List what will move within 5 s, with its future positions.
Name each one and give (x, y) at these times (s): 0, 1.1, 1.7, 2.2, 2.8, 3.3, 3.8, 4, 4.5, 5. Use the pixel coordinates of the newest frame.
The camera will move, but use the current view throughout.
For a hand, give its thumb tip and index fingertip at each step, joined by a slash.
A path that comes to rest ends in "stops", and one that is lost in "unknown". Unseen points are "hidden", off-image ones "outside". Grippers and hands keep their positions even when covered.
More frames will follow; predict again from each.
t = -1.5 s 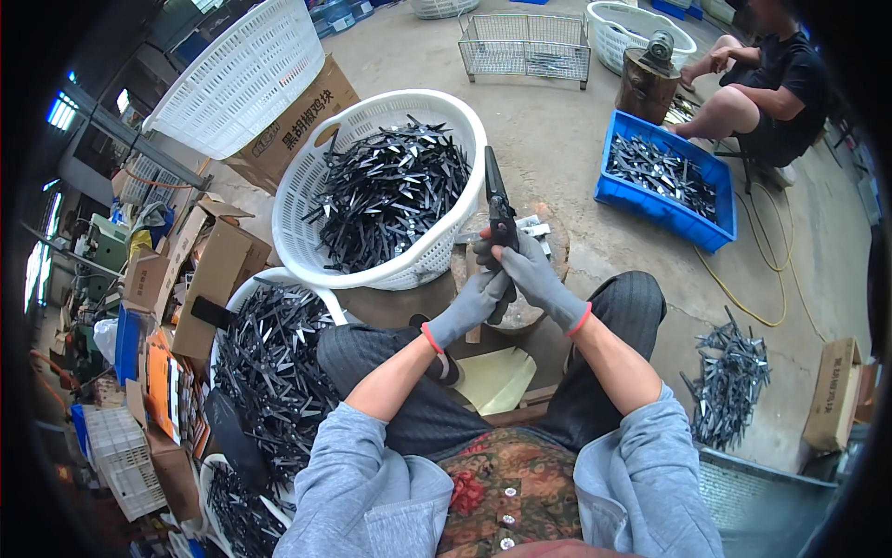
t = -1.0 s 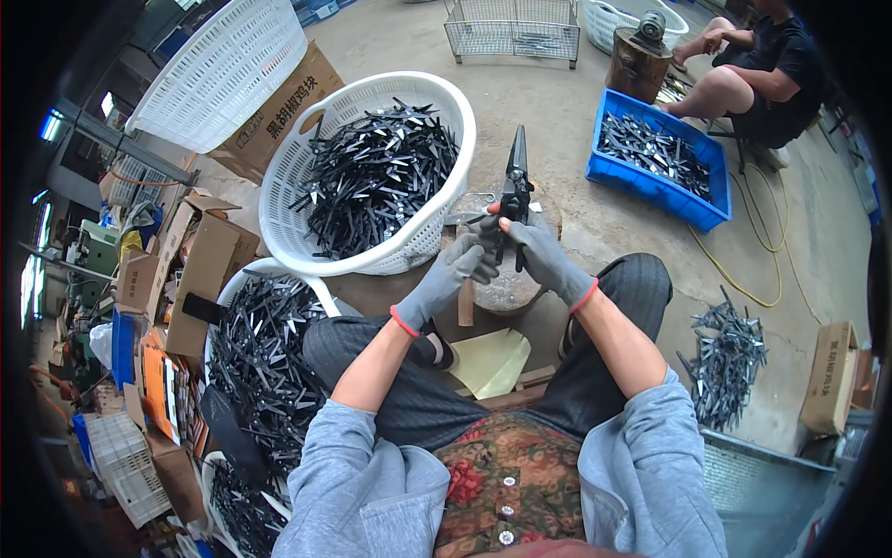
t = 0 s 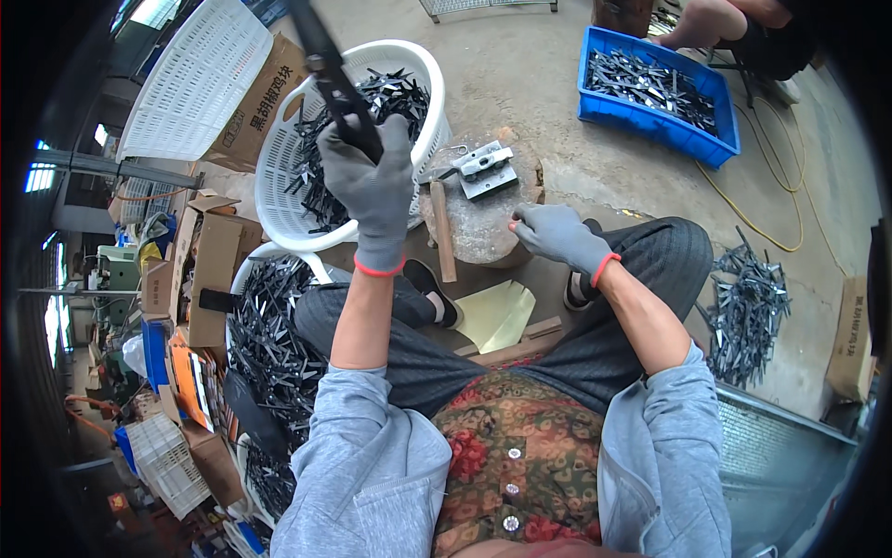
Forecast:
black metal shears: (329, 73) (439, 125) (538, 134) (525, 201) hidden hidden hidden hidden hidden hidden
black metal shears: hidden hidden hidden hidden hidden hidden hidden (366, 125) (343, 143) (379, 152)
left hand: (396, 120)/(369, 121) (466, 184)/(436, 175) (473, 214)/(455, 186) (396, 195)/(406, 187) (392, 194)/(404, 193) (359, 168)/(362, 173) (373, 118)/(368, 126) (374, 121)/(373, 128) (329, 140)/(332, 149) (305, 117)/(334, 122)
right hand: (513, 224)/(521, 221) (492, 181)/(476, 165) (516, 150)/(522, 172) (509, 194)/(500, 205) (544, 80)/(523, 88) (480, 81)/(454, 93) (477, 92)/(462, 116) (476, 94)/(460, 120) (460, 88)/(454, 90) (403, 164)/(414, 185)

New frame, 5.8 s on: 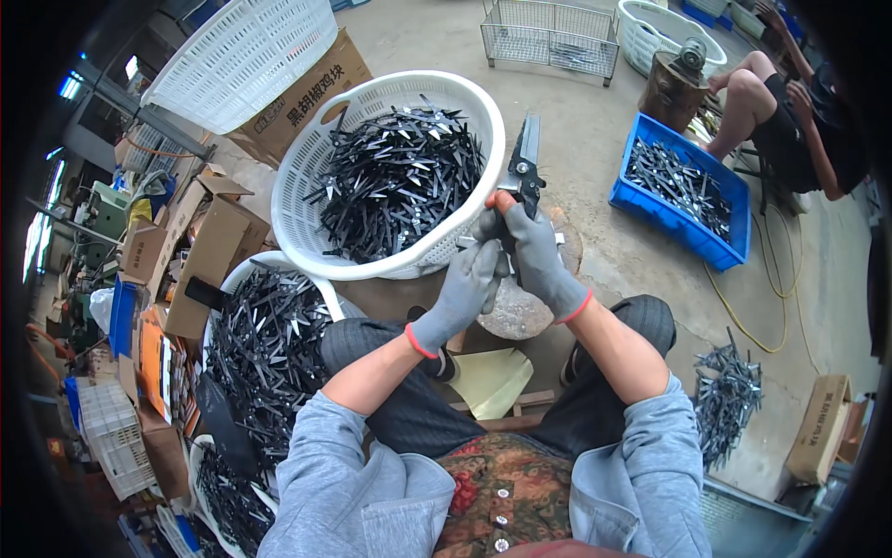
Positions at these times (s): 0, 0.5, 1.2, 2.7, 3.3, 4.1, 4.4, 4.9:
black metal shears: (521, 179) (518, 182) (524, 208) (502, 251) (312, 186) (529, 209) (579, 193) (560, 232)
left hand: (493, 245)/(498, 259) (502, 247)/(518, 237) (507, 281)/(526, 269) (500, 288)/(478, 270) (495, 221)/(471, 216) (536, 263)/(514, 232) (499, 270)/(494, 254) (520, 294)/(526, 289)
right hand: (502, 194)/(485, 202) (508, 200)/(495, 206) (508, 231)/(504, 232) (685, 182)/(661, 168) (686, 180)/(662, 162) (526, 220)/(499, 226) (572, 196)/(544, 202) (563, 222)/(547, 238)

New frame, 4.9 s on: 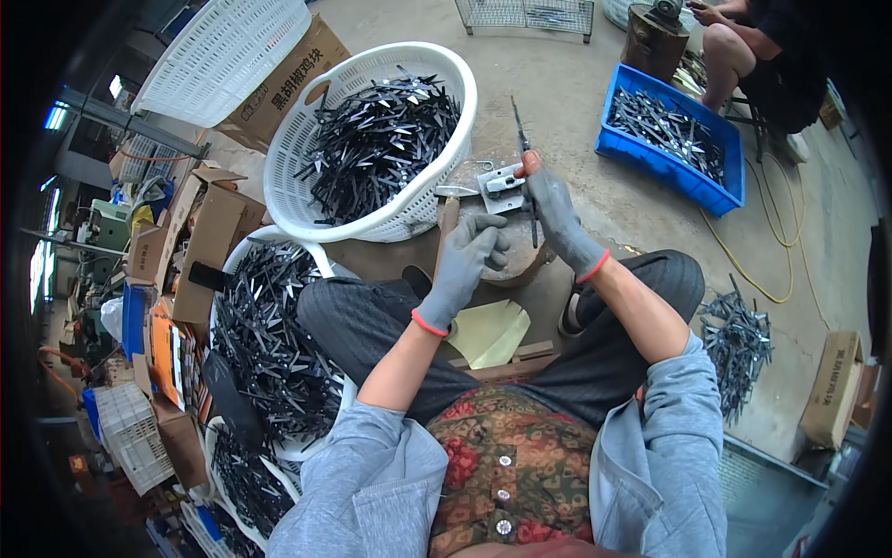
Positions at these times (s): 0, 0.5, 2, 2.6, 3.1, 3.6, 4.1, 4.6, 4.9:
black metal shears: (527, 165) (512, 215) (508, 203) (505, 154) (498, 173) (500, 168) (585, 133) hidden hidden
hammer with wooden handle: (447, 232) (439, 231) (451, 235) (451, 244) stops
left hand: (493, 229)/(501, 225) (449, 241)/(435, 235) (454, 239)/(444, 236) (470, 206)/(479, 233) (501, 225)/(508, 225) (483, 212)/(494, 231) (465, 210)/(476, 227) (452, 216)/(460, 229) (410, 181)/(416, 194)
right hand: (526, 153)/(517, 174) (525, 219)/(527, 227) (519, 207)/(520, 215) (494, 174)/(468, 173) (474, 176)/(484, 179) (483, 172)/(482, 179) (587, 132)/(575, 132) (545, 108)/(521, 111) (538, 81)/(511, 85)

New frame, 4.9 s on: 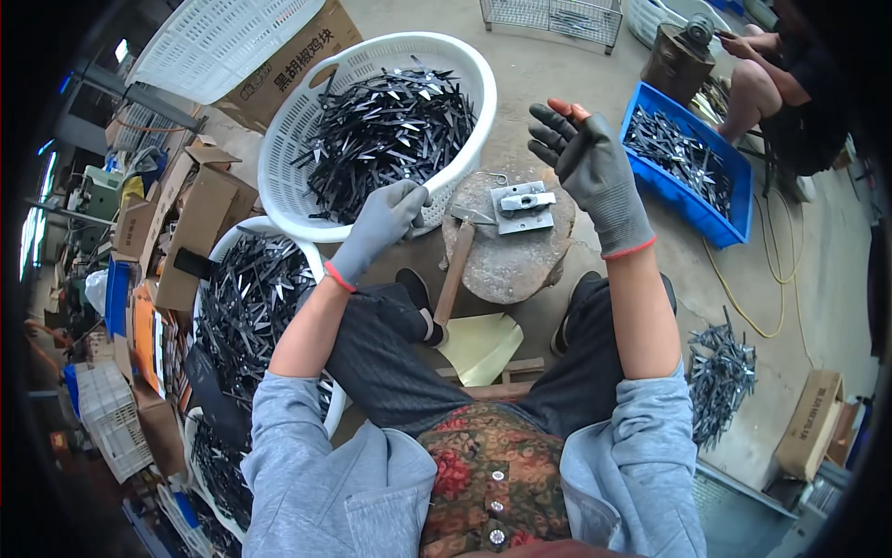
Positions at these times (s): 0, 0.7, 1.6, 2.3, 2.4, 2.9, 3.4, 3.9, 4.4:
black metal shears: hidden hidden (387, 139) (475, 144) (485, 128) (484, 129) (482, 128) (558, 84) (562, 114)
left hand: (422, 191)/(426, 206) (403, 141)/(410, 147) (382, 139)/(385, 148) (395, 107)/(424, 128) (435, 125)/(457, 132) (480, 125)/(483, 145) (478, 122)/(479, 130) (498, 143)/(507, 181) (519, 168)/(524, 192)
right hand: (580, 106)/(548, 104) (581, 121)/(552, 122) (556, 112)/(533, 113) (489, 161)/(481, 175) (499, 144)/(490, 165) (495, 133)/(491, 162) (497, 132)/(491, 157) (563, 106)/(545, 102) (529, 135)/(517, 140)

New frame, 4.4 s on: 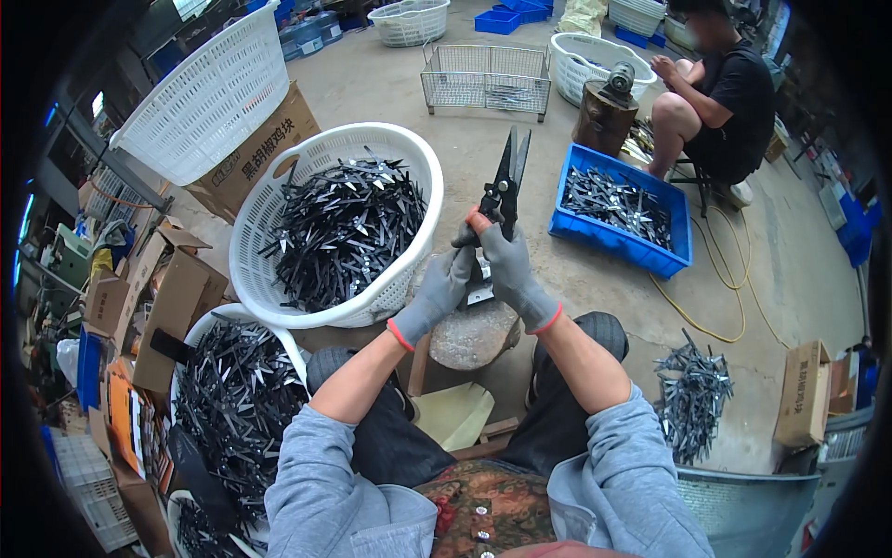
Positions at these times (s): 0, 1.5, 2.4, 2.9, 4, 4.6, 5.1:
black metal shears: (500, 193) (488, 216) (460, 243) (478, 233) (499, 228) (430, 267) (434, 280)
left hand: (469, 245)/(476, 266) (485, 291)/(475, 249) (487, 307)/(486, 304) (470, 288)/(475, 297) (499, 310)/(492, 274) (451, 306)/(443, 284) (441, 319)/(429, 302)
right hand: (474, 216)/(465, 221) (467, 229)/(455, 235) (466, 287)/(455, 272) (469, 271)/(452, 266) (480, 230)/(474, 257) (425, 304)/(435, 275) (441, 313)/(459, 298)

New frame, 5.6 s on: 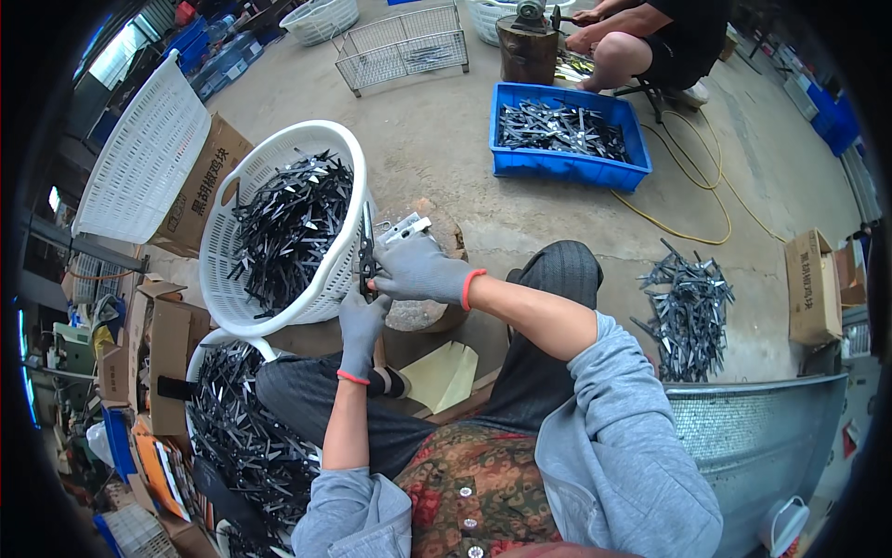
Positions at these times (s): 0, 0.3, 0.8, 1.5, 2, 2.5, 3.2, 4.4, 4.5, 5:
black metal shears: (368, 255) (359, 256) (373, 255) (354, 244) (331, 233) (341, 225) (347, 244) (381, 239) (388, 242) (334, 179)
left hand: (386, 292)/(379, 282) (383, 293)/(374, 285) (394, 290)/(379, 283) (376, 278)/(358, 266) (352, 268)/(334, 263) (361, 265)/(342, 261) (367, 274)/(354, 271) (393, 275)/(376, 276) (397, 277)/(378, 278) (356, 223)/(338, 229)
right hand: (373, 285)/(399, 272) (369, 283)/(390, 268) (381, 277)/(388, 257) (374, 271)/(389, 250) (366, 251)/(380, 236) (381, 247)/(395, 230) (411, 217)/(428, 209) (421, 196)/(436, 181) (418, 198)/(433, 182) (448, 164)/(465, 165)

